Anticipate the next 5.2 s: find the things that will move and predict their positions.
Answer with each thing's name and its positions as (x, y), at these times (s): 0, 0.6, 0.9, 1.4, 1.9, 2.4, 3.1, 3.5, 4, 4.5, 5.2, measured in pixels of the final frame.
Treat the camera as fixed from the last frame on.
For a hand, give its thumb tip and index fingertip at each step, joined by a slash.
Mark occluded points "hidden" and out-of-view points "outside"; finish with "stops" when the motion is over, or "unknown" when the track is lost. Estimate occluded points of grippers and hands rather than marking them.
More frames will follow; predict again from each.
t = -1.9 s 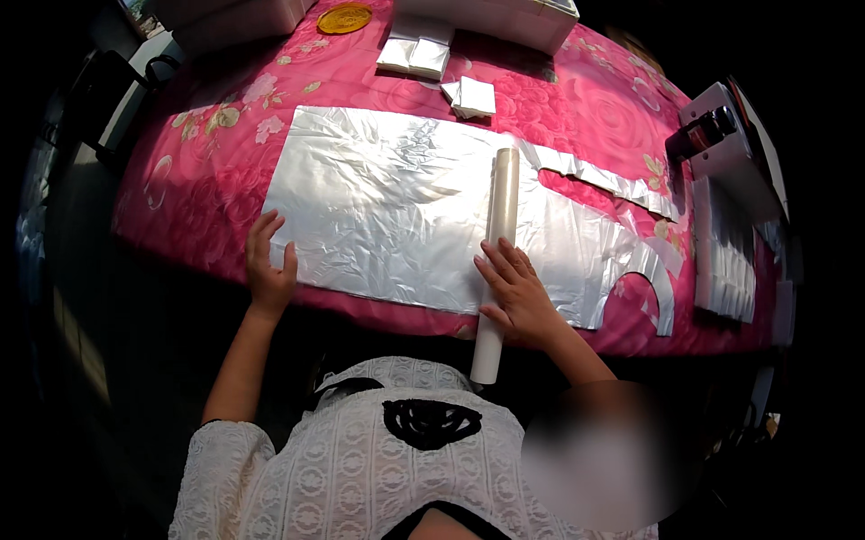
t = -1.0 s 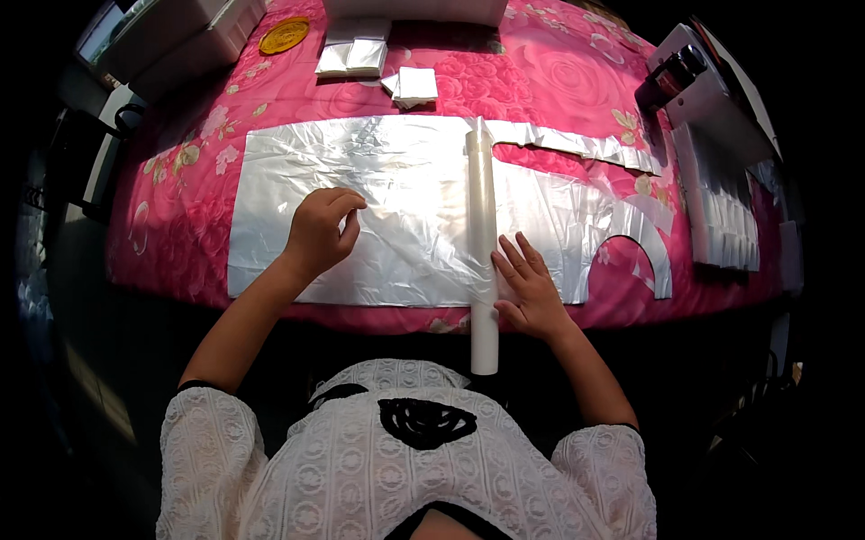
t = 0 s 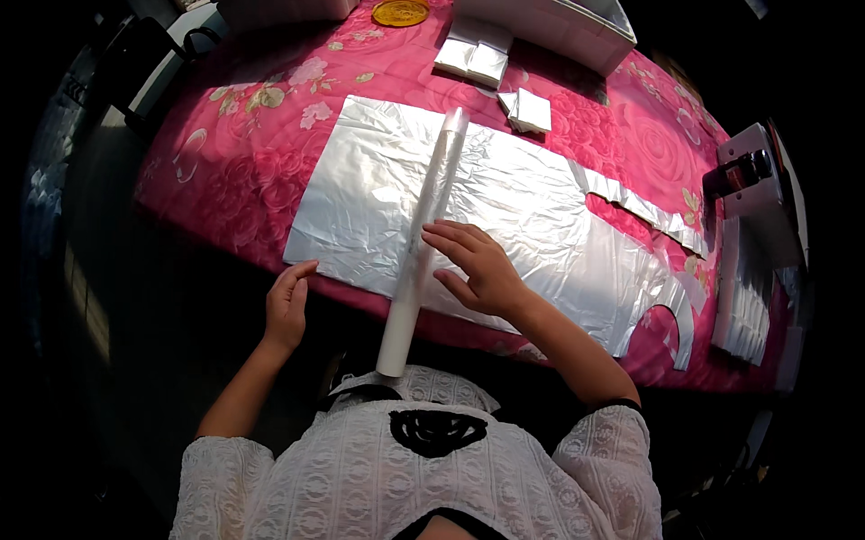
white plastic pipe: (424, 238) (320, 211) (331, 227) (394, 183) (437, 207) (449, 260) (413, 291) (375, 330) (476, 253) (483, 235) (500, 279)
thin translucent plastic apron: (406, 209) (327, 180) (343, 182) (407, 150) (452, 175) (477, 230) (444, 259) (537, 232) (490, 216) (484, 219) (475, 248)
left hand: (304, 280)/(316, 264) (332, 313)/(298, 279) (323, 340)/(347, 299) (397, 324)/(396, 301) (384, 342)/(426, 336) (404, 292)/(421, 307) (384, 348)/(382, 338) (322, 379)/(330, 363) (433, 270)/(449, 241) (456, 347)/(474, 288) (443, 341)/(476, 310)
right hand: (433, 278)/(418, 240) (290, 212)/(288, 178) (322, 179)/(331, 167) (398, 250)/(413, 248) (420, 301)/(405, 278) (409, 316)/(412, 310) (497, 196)/(498, 202) (605, 179)/(604, 185) (536, 165)/(537, 170) (504, 222)/(509, 194) (519, 296)/(512, 263)

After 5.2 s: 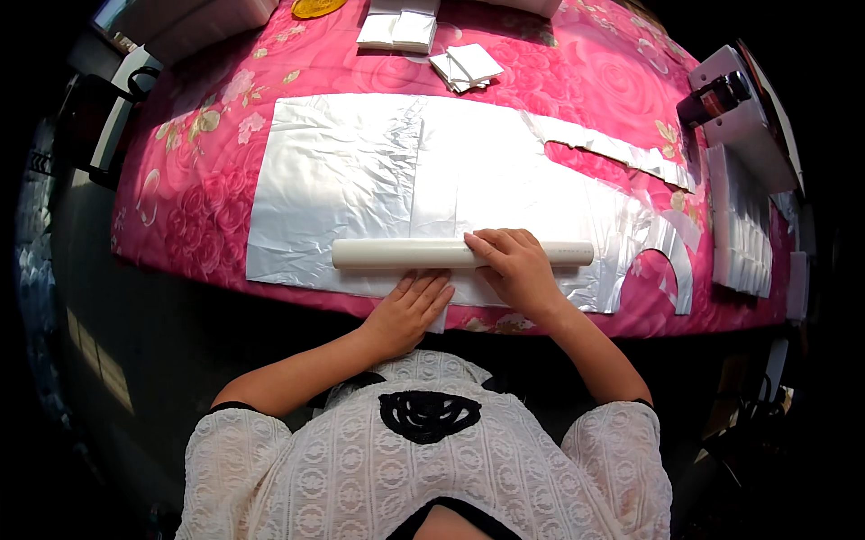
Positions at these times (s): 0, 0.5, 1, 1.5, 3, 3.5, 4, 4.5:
white plastic pipe: (462, 252) (435, 132) stops
thin translucent plastic apron: (435, 223) (430, 223) (429, 237) (431, 190) (436, 222) (441, 220) (433, 216) (471, 60)
left hand: (422, 324)/(448, 286) (422, 324)/(448, 298) (410, 310)/(432, 279) (425, 239)/(419, 198) (426, 239)/(413, 210) (458, 253)/(444, 194) (409, 259)/(403, 222) (369, 324)/(376, 322)
right hand: (489, 265)/(472, 233) (451, 145)/(438, 115) (453, 281)/(433, 257) (446, 218)/(456, 231) (457, 226)/(458, 234) (456, 220)/(460, 235) (454, 221)/(456, 202) (349, 323)/(340, 291)

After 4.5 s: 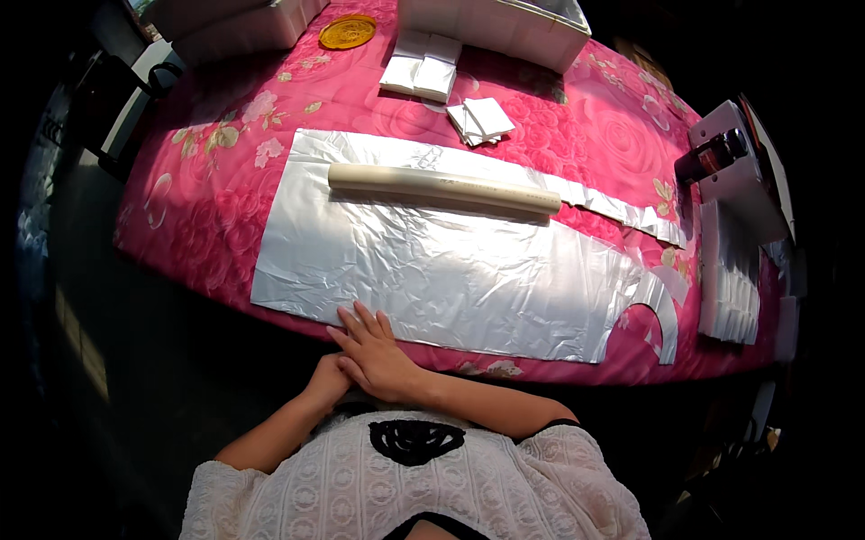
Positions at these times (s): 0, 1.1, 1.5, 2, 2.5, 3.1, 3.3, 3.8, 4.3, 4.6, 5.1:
white plastic pipe: (446, 186) (446, 186) (446, 186) (446, 186) (446, 186) (446, 186) (446, 186) (471, 238) (507, 268) stops
small stack of folded plastic aprons: (478, 123) (482, 118) (476, 235) (477, 233) (487, 69) (477, 60) stops
left hand: (365, 358)/(371, 357) (479, 123)/(468, 116) (478, 259)/(461, 215) (451, 278)/(447, 241) (434, 296)/(434, 255) (436, 292)/(436, 253) (436, 290)/(436, 252) (481, 311)/(481, 253) (511, 342)/(517, 290) (511, 345)/(520, 295) (509, 348)/(520, 298)
right hand: (347, 356)/(341, 324) (484, 133)/(492, 121) (479, 262)/(493, 204) (480, 250)/(478, 232) (485, 75)/(493, 80) (473, 83)/(498, 73) (479, 115)/(499, 98) (493, 317)/(498, 288) (647, 294)/(659, 284) (651, 298)/(652, 300) (647, 303)/(656, 291)

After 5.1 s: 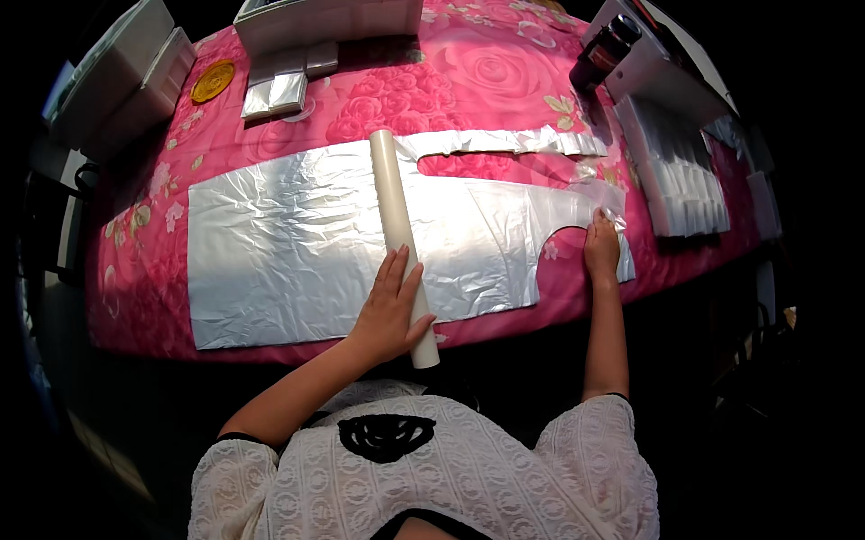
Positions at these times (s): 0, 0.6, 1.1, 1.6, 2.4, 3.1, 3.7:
white plastic pipe: (401, 246) (399, 248) (399, 248) (399, 248) (399, 248) (409, 252) (419, 254)
thin translucent plastic apron: (385, 247) (383, 246) (362, 257) (347, 253) (347, 248) stops
left hand: (428, 318)/(418, 265) (426, 288)/(425, 267) (329, 280)/(334, 283) (342, 300)/(340, 296) (319, 294)/(322, 287) (285, 270)/(293, 241) (407, 280)/(396, 237)
right hand: (584, 223)/(591, 208) (458, 281)/(468, 273) (396, 336)/(380, 309) (359, 374)/(330, 353) (477, 318)/(487, 313) (424, 361)/(435, 354) (417, 268)/(433, 269)

